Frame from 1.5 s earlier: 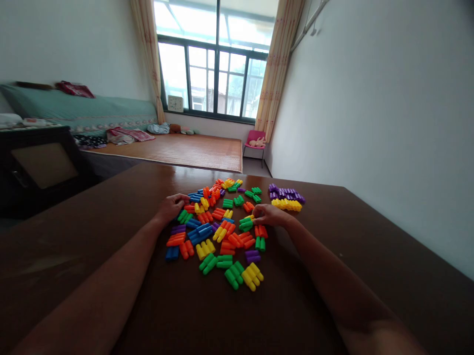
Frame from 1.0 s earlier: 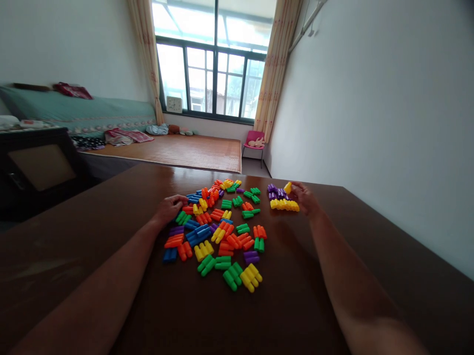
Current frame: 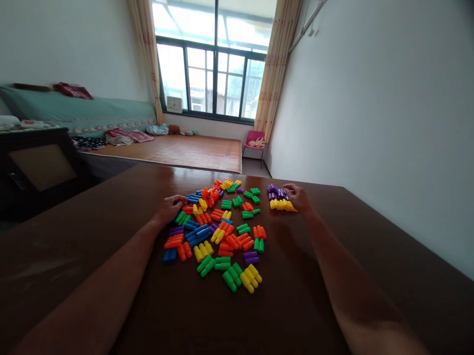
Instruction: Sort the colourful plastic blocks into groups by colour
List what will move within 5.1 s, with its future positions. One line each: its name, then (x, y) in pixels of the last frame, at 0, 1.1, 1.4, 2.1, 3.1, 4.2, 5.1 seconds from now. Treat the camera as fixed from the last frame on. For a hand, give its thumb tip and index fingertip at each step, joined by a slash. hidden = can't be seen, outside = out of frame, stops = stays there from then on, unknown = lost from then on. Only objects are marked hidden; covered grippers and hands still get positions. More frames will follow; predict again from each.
yellow plastic block: (227, 214) (300, 191) (304, 205) (303, 209) stops
pile of colourful plastic blocks: (217, 228) (217, 228) (217, 228) (217, 228) (217, 228) (224, 229) (216, 238)
right hand: (285, 191)/(282, 188) (302, 189)/(302, 187) (304, 200)/(304, 199) (306, 198)/(305, 199) (221, 198)/(222, 196) (228, 179)/(232, 180) unknown

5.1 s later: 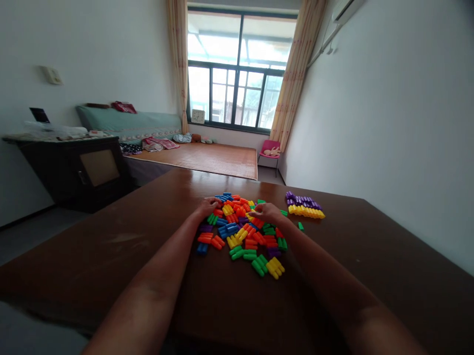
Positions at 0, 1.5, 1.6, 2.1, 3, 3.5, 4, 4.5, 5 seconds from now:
yellow plastic block: hidden (251, 215) (251, 215) (251, 215) (251, 215) (251, 209) (319, 227) (265, 212) (290, 207)
yellow plastic block: (241, 235) (241, 235) (241, 235) (241, 235) (240, 225) (238, 212) (236, 207) (246, 208) (242, 203)
left hand: (220, 203)/(223, 203) (217, 197)/(218, 200) (217, 197)/(218, 200) (220, 198)/(220, 201) (238, 231)/(245, 224) (239, 216)/(245, 213) (240, 211)/(243, 207) (248, 212)/(248, 207) (244, 205)/(242, 200)

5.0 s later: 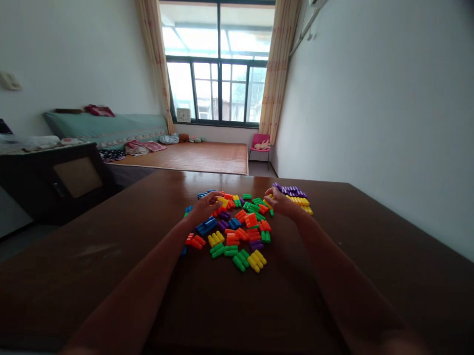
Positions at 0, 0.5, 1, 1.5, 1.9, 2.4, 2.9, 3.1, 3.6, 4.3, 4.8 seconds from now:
yellow plastic block: (270, 200) (302, 202) (301, 210) (305, 211) (311, 209) (310, 209) (315, 212) stops
yellow plastic block: (221, 201) (274, 212) (287, 205) (290, 210) (296, 214) (292, 210) stops
yellow plastic block: (257, 260) (257, 260) (257, 260) (257, 260) (257, 260) (257, 260) (257, 260) (257, 260) (257, 256) (258, 244) (267, 214)
yellow plastic block: (216, 239) (216, 239) (216, 239) (216, 239) (216, 239) (216, 239) (216, 239) (216, 239) (219, 237) (248, 204) (245, 195)
left hand: (223, 203)/(223, 198) (273, 211)/(275, 207) (286, 211)/(284, 206) (283, 211)/(286, 214) (295, 213)/(292, 213) (288, 213)/(290, 210) (281, 211)/(282, 210) (261, 230)/(263, 229) (219, 244)/(228, 238) (251, 209)/(254, 201) (265, 213)/(259, 210)
right hand: (266, 200)/(266, 198) (293, 207)/(293, 205) (298, 212)/(295, 208) (301, 212)/(296, 210) (309, 204)/(304, 203) (300, 212)/(297, 210) (299, 204)/(295, 202) (279, 217)/(278, 218) (262, 266)/(255, 256) (264, 250)/(254, 243) (271, 217)/(264, 209)

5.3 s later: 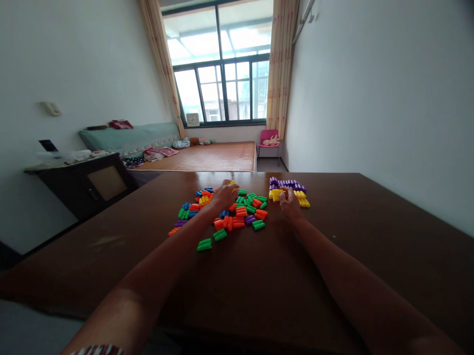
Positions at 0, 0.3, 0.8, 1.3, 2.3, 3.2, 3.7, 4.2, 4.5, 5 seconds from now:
yellow plastic block: (278, 195) (283, 193) (282, 195) (282, 195) (273, 204) (276, 203) (285, 202) (285, 202) (285, 202) hidden
yellow plastic block: (233, 183) (239, 185) (249, 188) (258, 191) (263, 204) (266, 203) (276, 201) stops
pile of colourful plastic blocks: (220, 212) (212, 209) (203, 210) stops
left hand: (240, 193)/(241, 190) (275, 213)/(277, 209) (248, 206)/(249, 205) (256, 200)/(260, 200) (262, 207)/(266, 203) (267, 207)/(268, 202) (275, 203)/(277, 199) (273, 206)/(276, 200) (265, 205)/(268, 197) (204, 202)/(205, 198)
right hand: (281, 193)/(279, 188) (285, 190)/(285, 184) (284, 193)/(283, 188) (285, 192)/(282, 188) (276, 207)/(273, 205) (280, 206)/(278, 202) (299, 194)/(297, 186) (309, 198)/(308, 195) (310, 195)/(309, 190) (295, 199)/(290, 191)

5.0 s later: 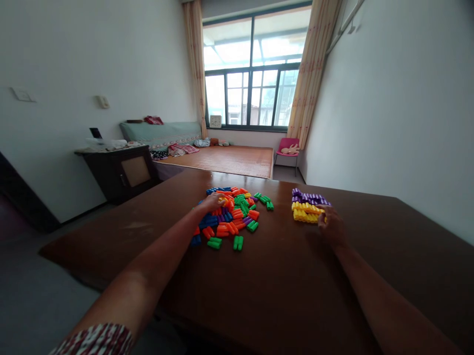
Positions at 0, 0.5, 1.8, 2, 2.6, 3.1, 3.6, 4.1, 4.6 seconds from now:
yellow plastic block: (222, 200) hidden (295, 233) (298, 229) (299, 231) (315, 211) (308, 211) (316, 197) (323, 211)
yellow plastic block: hidden hidden (276, 224) (272, 223) (274, 225) (283, 221) (294, 208) stops
right hand: (322, 215)/(316, 206) (320, 214)/(314, 205) (299, 240)/(291, 228) (294, 237)/(296, 229) (302, 234)/(296, 224) (316, 216)/(314, 209) (311, 208)/(307, 206) (318, 200)/(315, 196) (322, 215)/(320, 206)

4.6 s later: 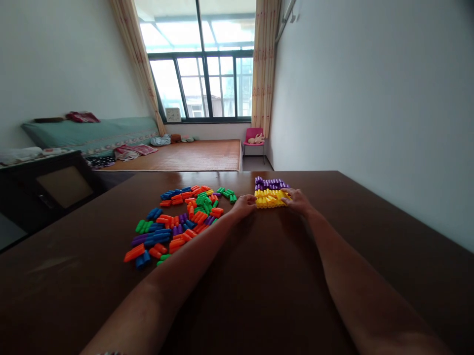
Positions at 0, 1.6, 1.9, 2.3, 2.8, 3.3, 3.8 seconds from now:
yellow plastic block: hidden (210, 193) (208, 194) (197, 189) (250, 209) (293, 198) (290, 202)
left hand: (256, 206)/(257, 200) (215, 189)/(214, 185) (206, 197)/(210, 191) (198, 191)/(202, 186) (253, 207)/(248, 204) (232, 192)/(232, 190) (206, 213)/(205, 213)
right hand: (282, 199)/(280, 191) (267, 207)/(262, 203) (266, 207)/(260, 205) (263, 209)/(257, 206) (252, 212)/(248, 205) (290, 198)/(295, 197) (295, 189)/(296, 190)

